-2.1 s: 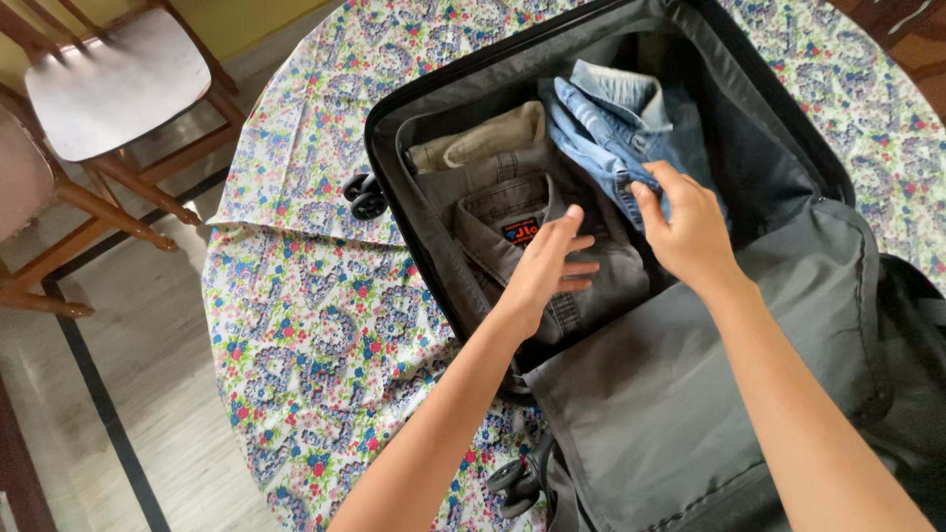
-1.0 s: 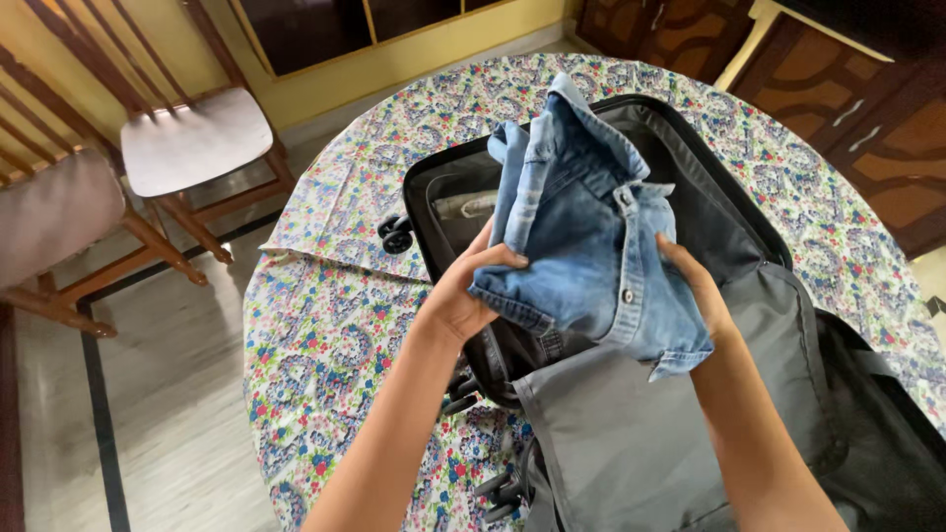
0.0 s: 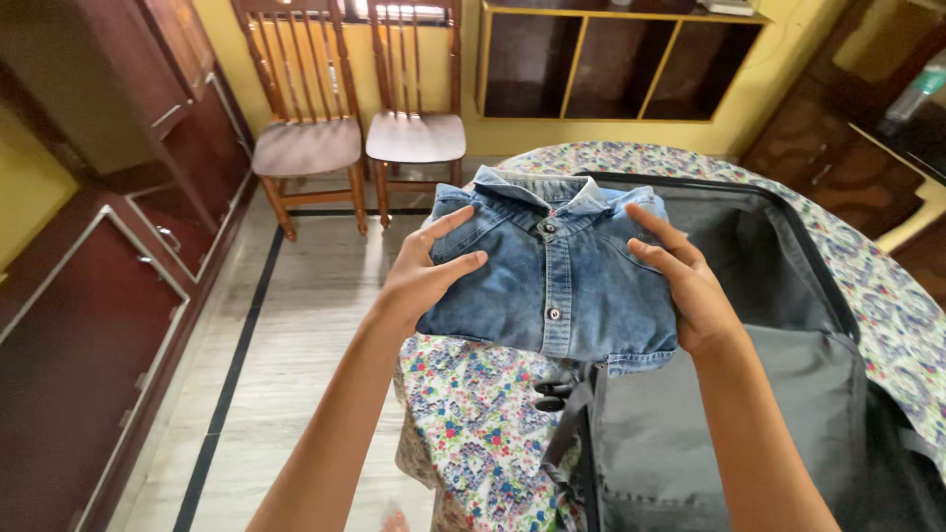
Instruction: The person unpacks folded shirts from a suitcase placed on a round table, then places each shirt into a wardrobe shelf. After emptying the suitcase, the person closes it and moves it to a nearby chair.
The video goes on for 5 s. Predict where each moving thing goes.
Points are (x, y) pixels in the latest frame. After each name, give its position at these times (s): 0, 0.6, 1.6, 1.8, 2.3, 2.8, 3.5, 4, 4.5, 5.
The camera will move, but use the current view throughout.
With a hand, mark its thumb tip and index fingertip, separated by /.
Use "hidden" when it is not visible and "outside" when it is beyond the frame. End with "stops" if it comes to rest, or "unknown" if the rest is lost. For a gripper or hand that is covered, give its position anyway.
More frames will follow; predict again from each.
blue denim shirt: (553, 273) (250, 186) outside outside outside outside outside outside outside outside
left hand: (486, 258)/(476, 210) (186, 186)/(163, 145) outside outside outside outside outside outside outside outside
right hand: (631, 247)/(628, 210) (340, 154)/(330, 131) (1, 56)/outside outside outside outside outside outside outside outside

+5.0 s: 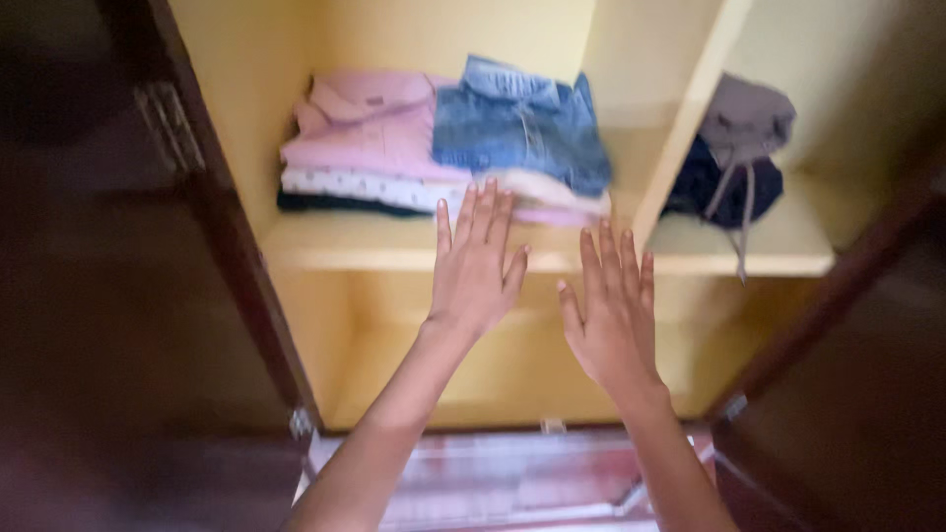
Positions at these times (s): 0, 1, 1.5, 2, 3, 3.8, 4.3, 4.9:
left hand: (523, 250)/(501, 191) outside outside unknown
right hand: (563, 288)/(589, 233) outside outside unknown

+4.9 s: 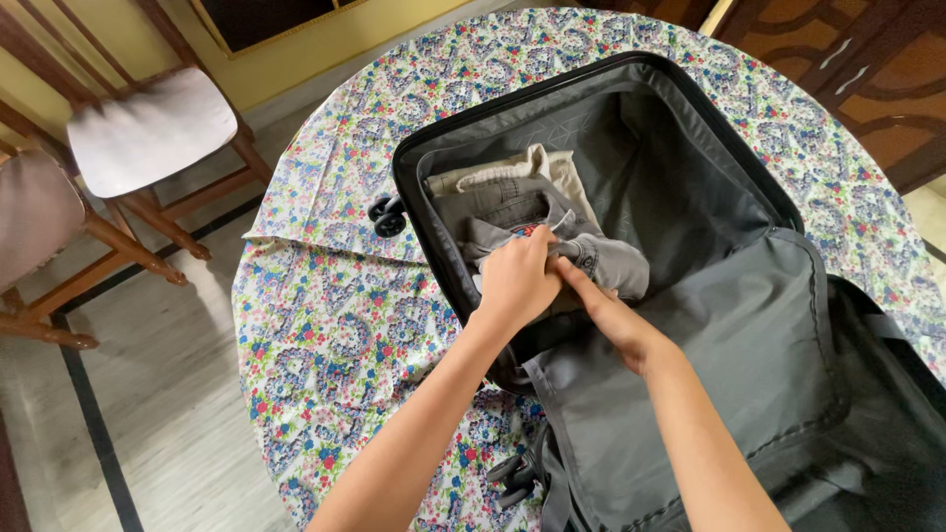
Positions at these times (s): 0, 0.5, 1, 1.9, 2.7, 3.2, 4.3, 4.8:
grey shirt with red label: (559, 251) (567, 248) (571, 247) (563, 288) outside outside hidden hidden
left hand: (549, 265)/(548, 243) (515, 246)/(516, 257) (517, 247)/(520, 254) (487, 253)/(402, 177) outside/(359, 481) outside unknown
right hand: (566, 264)/(569, 266) (591, 248)/(573, 247) (660, 251)/(583, 252) (647, 264)/(665, 184) (746, 444)/(666, 360) outside unknown

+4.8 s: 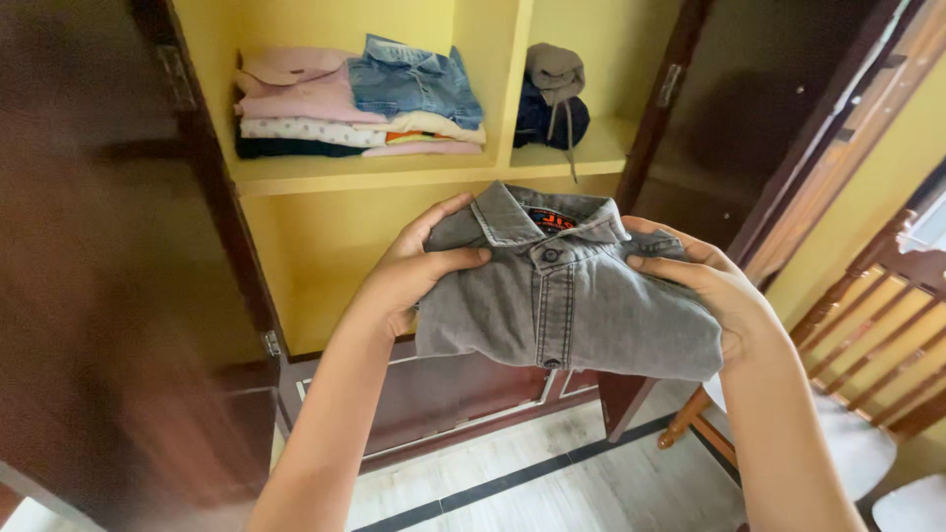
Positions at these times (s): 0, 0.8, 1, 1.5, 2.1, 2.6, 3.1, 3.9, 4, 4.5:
grey shirt with red label: (562, 291) (430, 172) (421, 135) (384, 80) (342, 59) (296, 86) (304, 89) (295, 74) (294, 65) (289, 69)
left hand: (487, 259)/(478, 196) (362, 151)/(360, 109) (356, 118)/(342, 75) (322, 58)/(304, 15) (287, 41)/outside (230, 67)/(216, 25) (278, 46)/(264, 35) (276, 74)/(254, 68) (285, 87)/(255, 79) (365, 149)/(328, 106)
right hand: (635, 262)/(621, 228) (499, 154)/(497, 128) (479, 116)/(470, 97) (439, 61)/(429, 39) (390, 42)/(379, 17) (337, 74)/(333, 55) (295, 53)/(299, 31) (336, 93)/(337, 82) (344, 107)/(344, 82) (400, 153)/(403, 109)

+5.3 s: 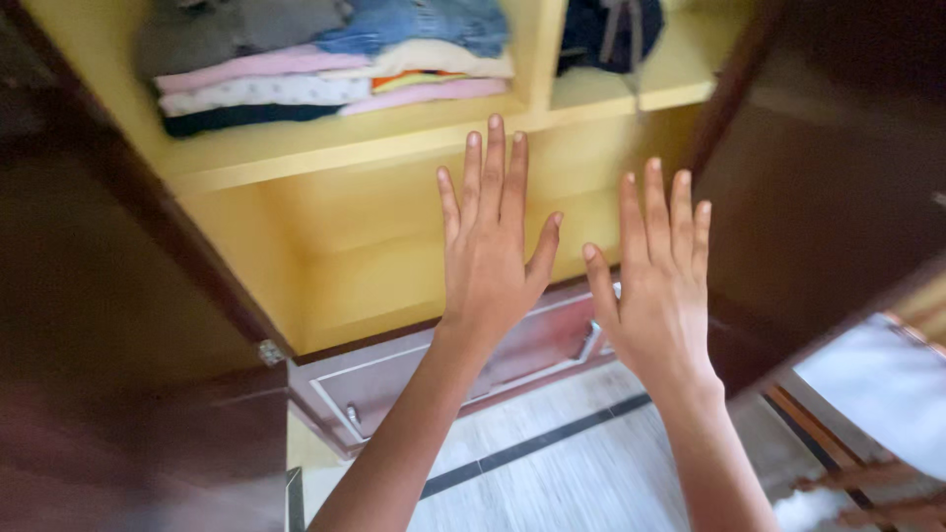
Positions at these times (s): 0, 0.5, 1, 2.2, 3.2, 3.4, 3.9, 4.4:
left hand: (556, 218)/(517, 135) (783, 347)/(770, 233) outside unknown
right hand: (590, 247)/(632, 177) (795, 383)/(909, 318) outside unknown

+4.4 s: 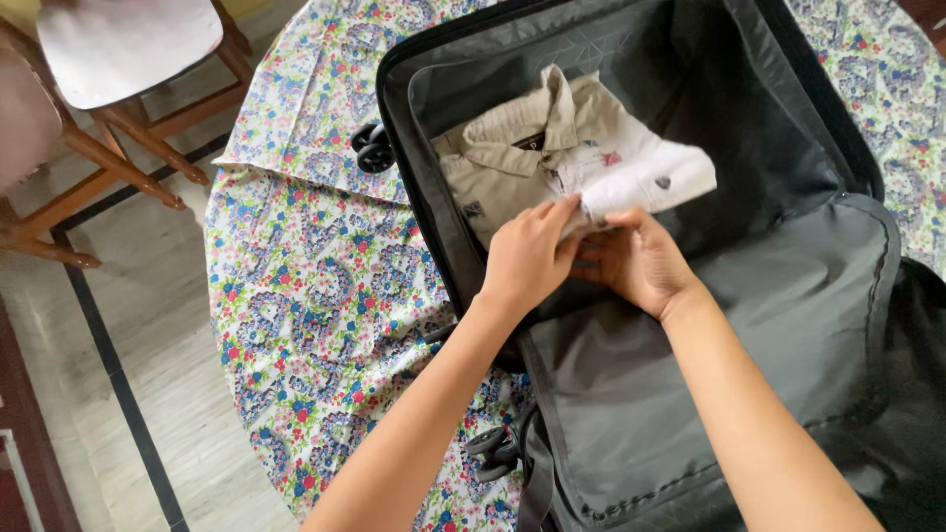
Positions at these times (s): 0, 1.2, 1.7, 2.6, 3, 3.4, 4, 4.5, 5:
cream button-up shirt: (569, 166) (587, 187) (588, 280) outside outside outside hidden hidden hidden
left hand: (576, 230)/(577, 195) (532, 217)/(521, 172) (478, 325)/(470, 266) outside unknown
right hand: (616, 215)/(579, 216) (771, 194)/(682, 143) (694, 235)/(664, 228) outside outside unknown

